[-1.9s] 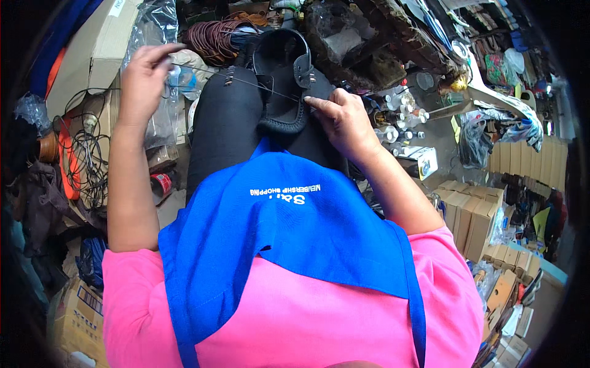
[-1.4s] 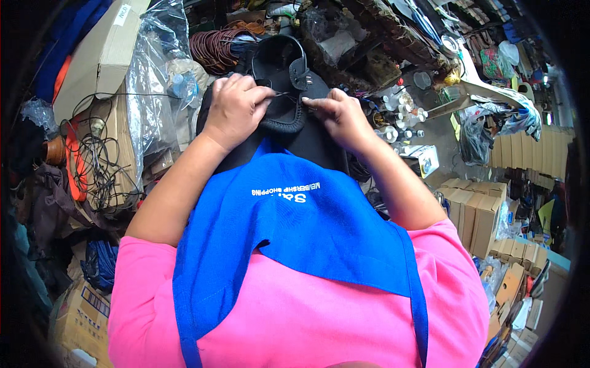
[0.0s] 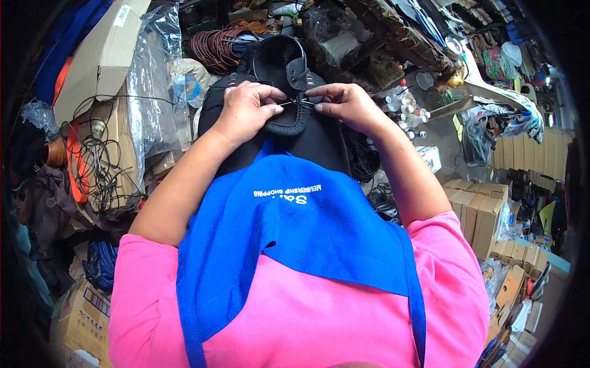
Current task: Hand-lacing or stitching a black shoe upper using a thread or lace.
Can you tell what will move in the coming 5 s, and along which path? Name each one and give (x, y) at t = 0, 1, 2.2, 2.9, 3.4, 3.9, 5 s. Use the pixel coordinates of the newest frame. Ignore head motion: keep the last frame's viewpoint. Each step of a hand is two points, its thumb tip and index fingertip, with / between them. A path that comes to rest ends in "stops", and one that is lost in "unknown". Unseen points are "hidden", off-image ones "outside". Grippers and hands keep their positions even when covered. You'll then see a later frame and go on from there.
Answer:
black leather shoe: (280, 85) (282, 84) (279, 83) (276, 57) (276, 57) (285, 85) (284, 85)
black stitching thread: (301, 102) (304, 104) (309, 93) (323, 110) (278, 99) (308, 97) (298, 98)
left hand: (277, 110)/(281, 98) (279, 104)/(280, 99) (285, 107)/(287, 101) (299, 106)/(293, 108) (31, 165)/(32, 160) (295, 95)/(292, 60) (285, 106)/(293, 100)
right hand: (317, 110)/(308, 98) (323, 112)/(322, 103) (331, 84)/(331, 75) (320, 52)/(315, 58) (418, 131)/(418, 126) (324, 95)/(318, 88) (314, 112)/(313, 110)

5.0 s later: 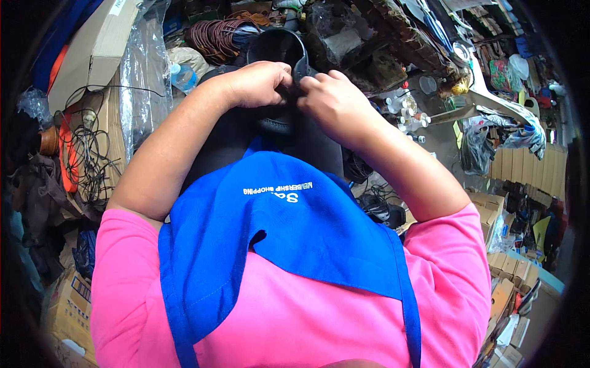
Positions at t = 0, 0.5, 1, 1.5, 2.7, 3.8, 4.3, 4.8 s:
black stitching thread: (295, 95) (291, 93) (290, 96) (295, 98) (304, 103) (306, 103) (303, 101) (297, 100)
left hand: (281, 102)/(289, 96) (282, 93)/(287, 75) (208, 97)/(203, 102) (199, 46)/(197, 70) (270, 130)/(282, 117) (290, 85)/(297, 60) (293, 90)/(302, 81) (291, 92)/(301, 85)
right hand: (311, 110)/(309, 108) (301, 102)/(298, 97) (425, 87)/(400, 59) (339, 124)/(346, 128) (352, 72)/(360, 67) (328, 106)/(317, 95) (326, 101)/(314, 93) (325, 106)/(312, 95)

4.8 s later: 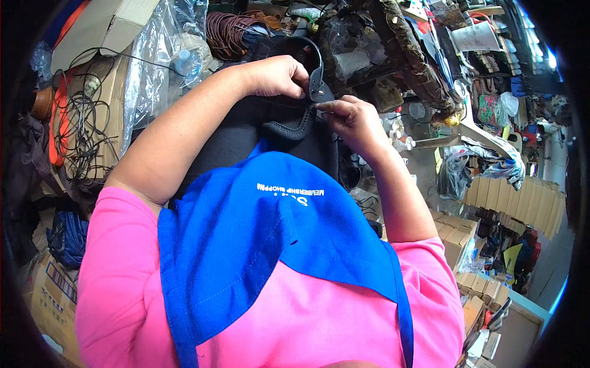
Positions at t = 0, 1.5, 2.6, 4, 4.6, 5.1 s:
left hand: (301, 100)/(310, 94) (299, 101)/(312, 94) (276, 102)/(287, 98) (282, 103)/(285, 98) (276, 97)/(280, 91) (280, 112)/(283, 105)
right hand: (331, 118)/(321, 106) (324, 110)/(319, 104) (325, 118)/(311, 106) (321, 115)/(310, 103) (320, 115)/(311, 101) (316, 120)/(311, 102)

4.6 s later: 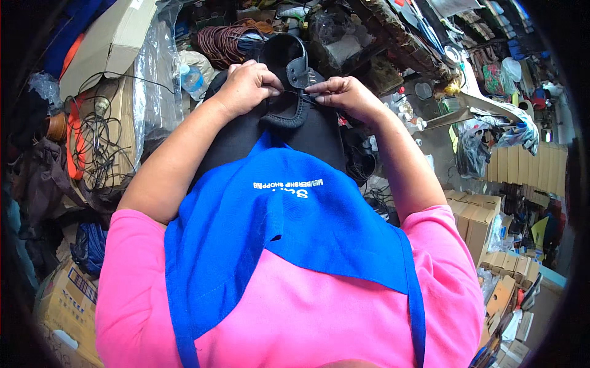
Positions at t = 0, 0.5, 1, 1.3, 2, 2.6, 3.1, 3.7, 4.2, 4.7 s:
black stitching thread: (299, 94) (300, 97) (301, 95) (303, 95) (302, 94) (301, 97) (313, 88) (295, 98) (278, 101) (299, 103)
left hand: (273, 93)/(276, 87) (279, 105)/(281, 99) (284, 87)/(276, 86) (276, 94)/(277, 87) (287, 98)/(287, 85) (275, 103)/(273, 97) (288, 98)/(283, 96) (230, 111)/(235, 106) (237, 97)/(244, 95) (94, 79)/(95, 65)
right hand: (318, 103)/(307, 91) (315, 108)/(307, 92) (315, 102)/(306, 91) (316, 103)/(306, 92) (311, 99)/(304, 89) (312, 99)/(318, 98) (342, 77)/(344, 71) (350, 99)/(345, 95) (320, 107)/(325, 106) (389, 133)/(387, 127)

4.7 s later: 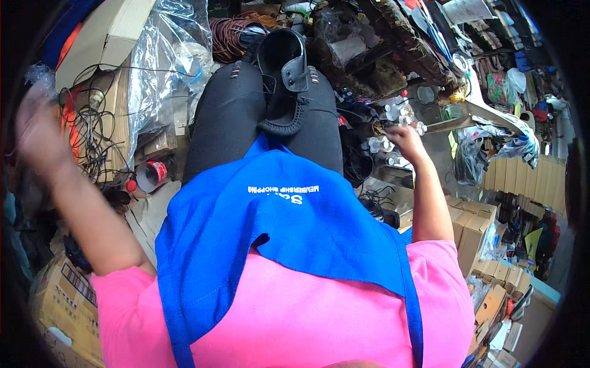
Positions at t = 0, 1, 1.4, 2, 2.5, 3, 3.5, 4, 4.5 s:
black leather shoe: (283, 83) (286, 85) (286, 85) (284, 85) (281, 79) (281, 79) (283, 82) (294, 89) (287, 88)
black stitching thread: (300, 103) (302, 100) (300, 96) (297, 94) (285, 93) (298, 95) (322, 104) (309, 105) (313, 117)
metal sewing needle: (304, 105) (304, 97) hidden hidden hidden hidden hidden (305, 109) (330, 120)
left hand: (90, 71)/(91, 57) (289, 100)/(300, 94) (284, 101)/(289, 94) (289, 88)/(293, 75) (215, 98)/(211, 98) (219, 35)/(213, 55) (302, 83)/(293, 66) (300, 105)/(302, 91) (297, 100)/(304, 92)
right hand: (389, 137)/(388, 131) (319, 106)/(311, 98) (316, 105)/(313, 103) (310, 100)/(309, 97) (434, 91)/(405, 71) (340, 126)/(345, 129) (372, 116)/(347, 116) (313, 113)/(323, 110) (335, 133)/(346, 137)

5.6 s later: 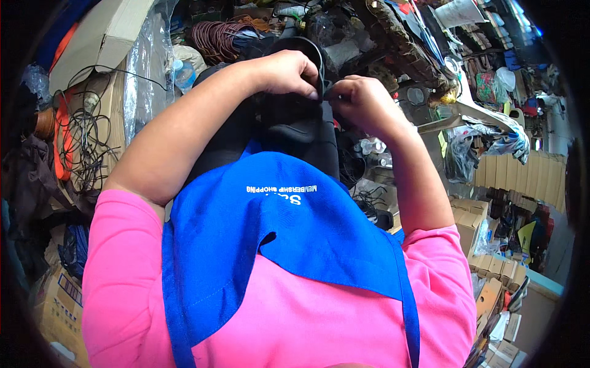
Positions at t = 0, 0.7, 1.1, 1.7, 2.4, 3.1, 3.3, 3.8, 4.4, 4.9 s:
black leather shoe: (294, 92) (307, 92) stops
metal sewing needle: (326, 97) (342, 101) (340, 103) (336, 106) hidden hidden hidden hidden (339, 96) (339, 104)
left hand: (308, 99)/(313, 91) (316, 97)/(325, 96) (317, 99)/(324, 97) (317, 103)/(322, 101) stops
right hand: (339, 106)/(330, 99) (348, 106)/(341, 101) (348, 106)/(341, 101) (345, 107)/(338, 103) (346, 100)/(340, 97) (346, 100)/(340, 98) (348, 103)/(341, 102) (345, 101)/(340, 99) (350, 105)/(342, 101) (351, 108)/(343, 101)

